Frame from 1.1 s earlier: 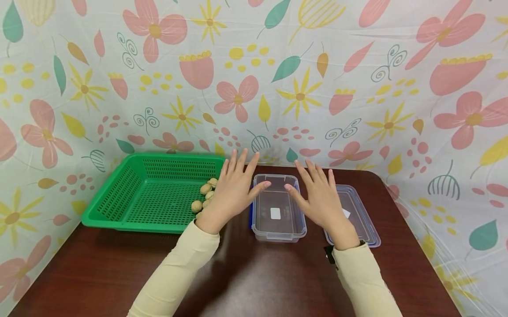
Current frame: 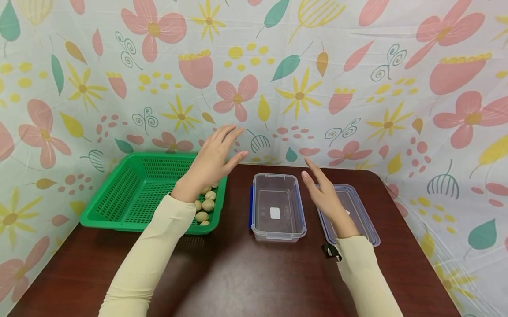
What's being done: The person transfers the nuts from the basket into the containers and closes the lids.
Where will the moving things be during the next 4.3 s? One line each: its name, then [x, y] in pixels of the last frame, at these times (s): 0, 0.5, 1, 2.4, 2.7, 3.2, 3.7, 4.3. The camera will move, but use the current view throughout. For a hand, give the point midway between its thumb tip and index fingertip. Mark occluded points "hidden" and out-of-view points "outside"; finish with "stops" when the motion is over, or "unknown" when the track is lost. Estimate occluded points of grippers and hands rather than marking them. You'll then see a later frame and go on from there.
left hand: [253, 142] [246, 139] [237, 138] [217, 161] [215, 170] [214, 182] [214, 189] [213, 187]
right hand: [312, 165] [316, 170] [314, 181] [308, 194] [307, 195] unknown

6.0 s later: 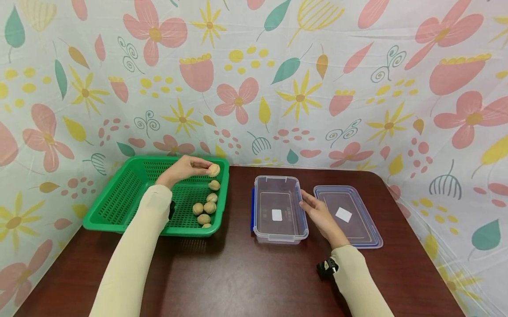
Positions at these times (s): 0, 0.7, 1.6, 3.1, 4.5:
tan walnut: [214, 170] [229, 163] [264, 162] [290, 211] [292, 223]
left hand: [220, 169] [236, 163] [271, 162] [298, 210] [299, 212]

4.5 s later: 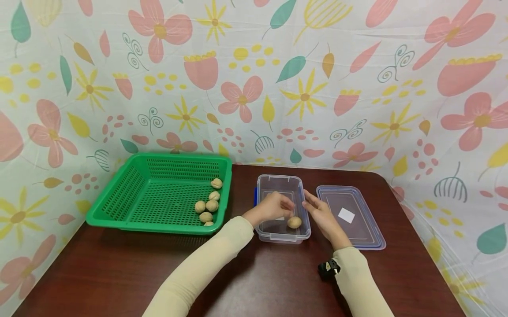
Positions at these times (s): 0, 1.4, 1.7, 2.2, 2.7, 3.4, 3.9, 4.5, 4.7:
tan walnut: [217, 183] [217, 183] [217, 183] [217, 183] [217, 183] [216, 185] [216, 183] [216, 174] [217, 171]
left hand: [302, 212] [256, 149] [239, 149] [228, 164] [224, 174] [225, 185] [225, 184] [225, 175] [227, 170]

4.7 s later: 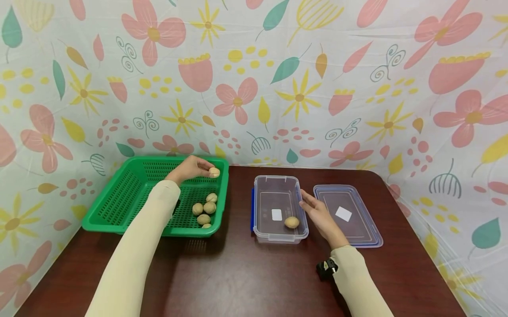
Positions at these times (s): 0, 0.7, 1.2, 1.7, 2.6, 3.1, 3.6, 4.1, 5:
tan walnut: [214, 173] [231, 159] [252, 154] [276, 159] [289, 189] [290, 204] [289, 209] stops
left hand: [223, 172] [240, 158] [261, 154] [284, 159] [297, 188] [299, 203] [298, 201] [294, 180] [242, 156]

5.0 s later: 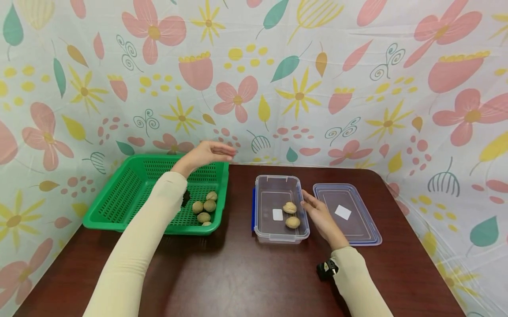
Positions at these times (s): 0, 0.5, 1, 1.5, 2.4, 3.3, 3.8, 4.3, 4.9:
pale walnut: [211, 196] [211, 196] [211, 196] [212, 196] [211, 192] [212, 171] [227, 161] [250, 157] [273, 163]
left hand: [242, 155] [221, 165] [220, 186] [221, 194] [220, 191] [221, 170] [236, 158] [259, 154] [282, 161]

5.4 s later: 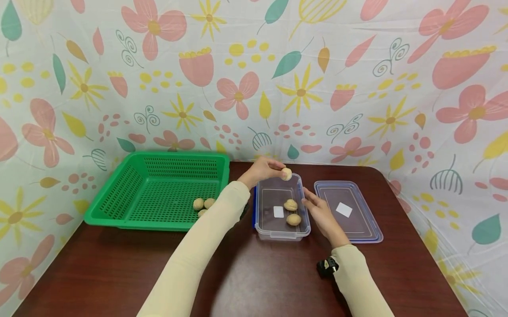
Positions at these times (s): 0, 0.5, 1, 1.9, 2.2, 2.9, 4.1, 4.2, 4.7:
pale walnut: [286, 174] [289, 184] [288, 189] stops
left hand: [295, 172] [297, 181] [296, 187] [292, 166] [284, 159] [235, 154] [208, 196] [209, 198] [208, 202]

